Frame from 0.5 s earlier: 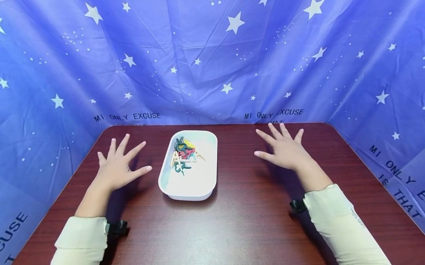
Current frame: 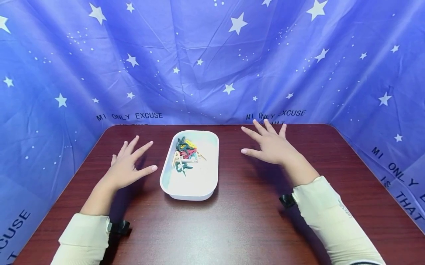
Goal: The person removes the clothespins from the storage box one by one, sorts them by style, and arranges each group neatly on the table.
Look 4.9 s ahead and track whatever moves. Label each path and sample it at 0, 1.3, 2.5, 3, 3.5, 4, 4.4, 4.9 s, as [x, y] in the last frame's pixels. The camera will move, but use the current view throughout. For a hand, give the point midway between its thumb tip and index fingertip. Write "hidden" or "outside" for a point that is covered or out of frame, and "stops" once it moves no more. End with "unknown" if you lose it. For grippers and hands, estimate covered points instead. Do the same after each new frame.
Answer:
left hand: [155, 155] [165, 160] [169, 161] stops
right hand: [245, 139] [217, 138] [199, 141] [193, 143] [189, 144] [186, 149] stops

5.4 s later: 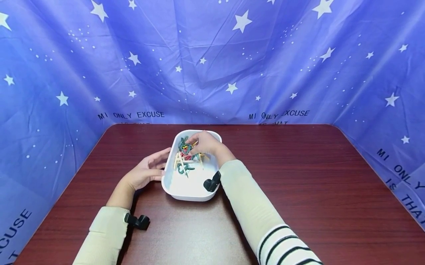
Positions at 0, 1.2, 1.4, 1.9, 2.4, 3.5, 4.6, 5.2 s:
dark green plastic clip: [187, 147] [196, 135] [199, 134] [211, 133] [220, 136] [237, 142] stops
right hand: [190, 150] [199, 135] [202, 135] [213, 134] [225, 136] [242, 140] stops

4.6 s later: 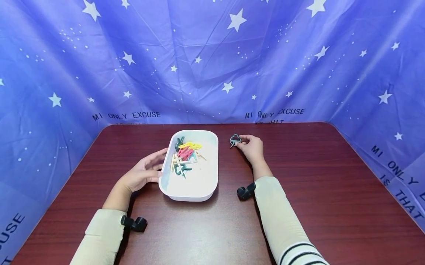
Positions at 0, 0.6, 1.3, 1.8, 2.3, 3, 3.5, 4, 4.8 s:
right hand: [240, 140] [241, 139] [238, 134] [234, 129] [226, 127] [210, 128] [200, 124] [192, 127] [184, 141]

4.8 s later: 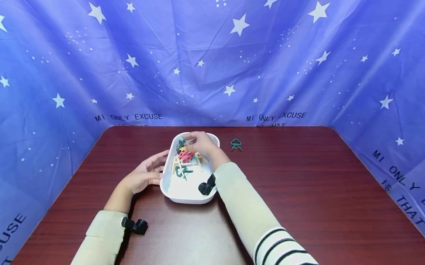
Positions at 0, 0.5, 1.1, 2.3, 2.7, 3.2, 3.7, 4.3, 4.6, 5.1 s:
dark green plastic clip: [181, 145] [180, 147] [180, 151] [185, 139] [193, 138] [207, 141] [226, 142] [238, 140] [244, 140] [252, 141]
right hand: [186, 143] [182, 146] [184, 147] [189, 131] [197, 129] [211, 132] [231, 132] [245, 132] [250, 132] [258, 134]

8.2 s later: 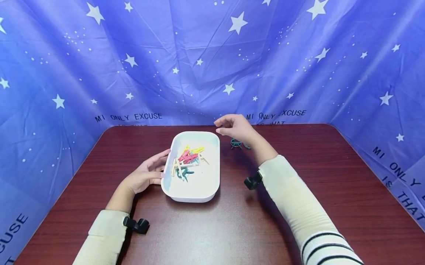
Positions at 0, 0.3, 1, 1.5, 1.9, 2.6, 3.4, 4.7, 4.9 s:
dark green plastic clip: [183, 173] [183, 173] [183, 173] [183, 173] [183, 173] [183, 180] [186, 191] [187, 195] [187, 194]
right hand: [218, 128] [209, 128] [193, 146] [191, 165] [189, 170] [187, 174] [187, 185] [186, 192] [187, 190]

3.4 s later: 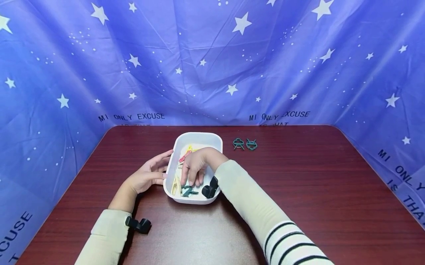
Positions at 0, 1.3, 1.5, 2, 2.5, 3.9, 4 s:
dark green plastic clip: [189, 191] [189, 195] [189, 195] [193, 185] [197, 172] [236, 143] [240, 142]
right hand: [189, 186] [188, 192] [189, 191] [193, 179] [200, 168] [244, 142] [249, 141]

